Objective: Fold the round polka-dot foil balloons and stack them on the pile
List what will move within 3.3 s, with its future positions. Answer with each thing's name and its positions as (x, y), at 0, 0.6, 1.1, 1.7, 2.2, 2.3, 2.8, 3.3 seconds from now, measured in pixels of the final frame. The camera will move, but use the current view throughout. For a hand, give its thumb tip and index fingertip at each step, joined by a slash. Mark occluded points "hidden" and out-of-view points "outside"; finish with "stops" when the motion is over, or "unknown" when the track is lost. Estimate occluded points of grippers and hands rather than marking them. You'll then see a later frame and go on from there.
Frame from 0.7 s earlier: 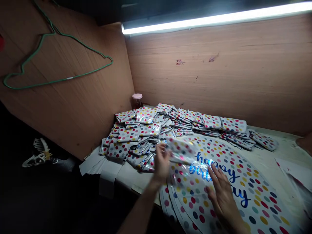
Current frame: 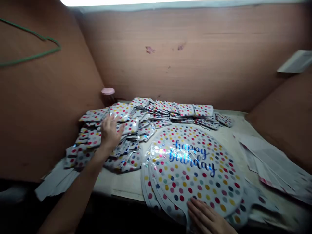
polka-dot foil birthday balloon: (193, 166) (196, 162) (195, 162) (190, 144) (189, 141) (189, 141) (192, 145) (195, 148)
left hand: (126, 129)/(123, 122) (187, 205)/(191, 205) (193, 211)/(194, 216) (185, 200)/(186, 181) (183, 162)/(183, 145) (182, 160)/(181, 142) (169, 149)/(171, 146) (158, 146)/(165, 146)
right hand: (201, 226)/(188, 213) (200, 204)/(202, 210) (206, 196)/(210, 195) (187, 127)/(188, 127) (193, 130)/(194, 126) (193, 142)/(192, 136) (218, 163)/(211, 161) (234, 170)/(224, 166)

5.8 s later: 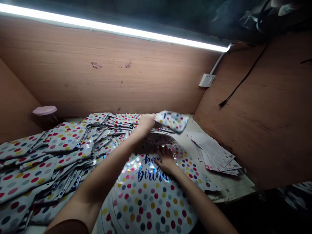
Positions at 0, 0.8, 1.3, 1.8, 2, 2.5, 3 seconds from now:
polka-dot foil birthday balloon: (158, 122) (151, 210) (145, 196) (144, 167) (144, 170) (148, 194) (139, 180)
left hand: (155, 120)/(152, 120) (142, 211)/(153, 197) (134, 194)/(139, 189) (135, 175)/(136, 163) (146, 176)/(151, 166) (134, 201)/(141, 199) (136, 180)/(136, 178)
right hand: (154, 161)/(156, 151) (161, 178)/(164, 180) (157, 196)/(149, 191) (154, 173)/(152, 170) (152, 184)/(148, 176) (159, 229)/(153, 212) (146, 174)/(145, 163)

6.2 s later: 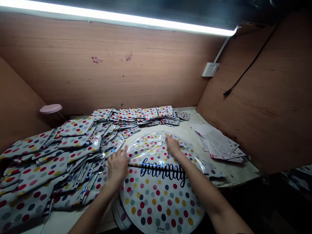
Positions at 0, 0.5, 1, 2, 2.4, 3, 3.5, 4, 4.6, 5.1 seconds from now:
polka-dot foil birthday balloon: (158, 153) (161, 153) (161, 149) (161, 139) (148, 96) (156, 183) (154, 187) (145, 158) (147, 162) (153, 176)
left hand: (134, 158)/(133, 149) (139, 169)/(142, 155) (127, 152)/(129, 151) (171, 144)/(169, 140) (145, 98)/(143, 99) (149, 188)/(159, 181) (149, 187)/(156, 183) (138, 165)/(131, 157) (146, 182)/(148, 165) (138, 187)/(143, 185)
right hand: (166, 139)/(166, 138) (197, 176)/(184, 160) (198, 158)/(193, 157) (190, 135)/(193, 135) (167, 151)/(168, 142) (166, 163)/(172, 162) (169, 185)/(156, 179) (155, 158)/(155, 161) (162, 180)/(152, 174) (162, 183)/(160, 182)

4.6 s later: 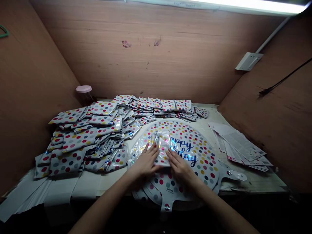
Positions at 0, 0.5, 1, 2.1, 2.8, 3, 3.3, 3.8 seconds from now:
polka-dot foil birthday balloon: (162, 150) (168, 162) (152, 157) (74, 112) (79, 112) stops
polka-dot foil birthday balloon: (179, 157) (179, 157) (179, 157) (179, 157) (177, 152) (168, 152) (168, 146) (166, 137)
polka-dot foil birthday balloon: hidden hidden hidden hidden hidden (173, 172) (173, 172) (173, 161)
left hand: (159, 167)/(162, 153) (152, 169)/(155, 169) (151, 160)/(148, 156) (85, 111)/(74, 105) (167, 186)/(168, 188) (165, 189)/(168, 197) (171, 203)/(168, 181) (158, 198)/(162, 180)
right hand: (174, 168)/(165, 161) (175, 170)/(172, 170) (156, 160)/(152, 149) (183, 202)/(172, 194) (179, 176)/(185, 179) (182, 146)/(182, 149) (176, 129)/(177, 127) (184, 128)/(183, 130)

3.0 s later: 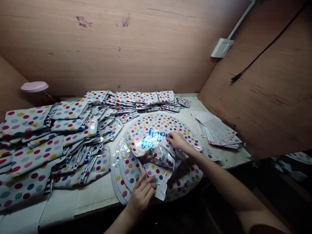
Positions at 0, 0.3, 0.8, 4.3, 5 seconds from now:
polka-dot foil birthday balloon: (156, 146) (155, 140) (153, 131) (166, 161) (154, 144)
polka-dot foil birthday balloon: (158, 174) (158, 174) (159, 157) (163, 148) (163, 148)
left hand: (153, 188)/(157, 194) (159, 202)/(155, 179) (148, 197)/(150, 178) (153, 154)/(159, 151) (144, 155)/(141, 148)
right hand: (168, 139)/(168, 142) (161, 122)/(162, 120) (168, 121)/(168, 123) (173, 154)/(171, 146) (166, 147)/(164, 147)

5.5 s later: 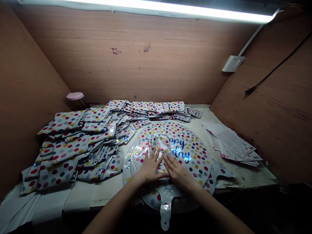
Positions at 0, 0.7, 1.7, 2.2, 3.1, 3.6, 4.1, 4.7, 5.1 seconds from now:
polka-dot foil birthday balloon: (161, 155) (160, 165) (148, 159) (149, 161) (150, 153) (136, 105) (139, 104) stops
polka-dot foil birthday balloon: (175, 157) (175, 157) (175, 157) (175, 157) (175, 157) (175, 157) (170, 150) (165, 138) (165, 136)
left hand: (164, 175)/(166, 157) (146, 174)/(148, 173) (148, 161)/(142, 165) (146, 165)/(143, 161) (148, 167)/(145, 157) (137, 105)/(138, 103) (159, 188)/(168, 171) (164, 178)/(165, 166) (157, 158)/(156, 142)
right hand: (172, 173)/(163, 165) (168, 162)/(165, 163) (149, 164)/(147, 151) (152, 162)/(149, 153) (157, 158)/(154, 149) (171, 171)/(164, 161) unknown

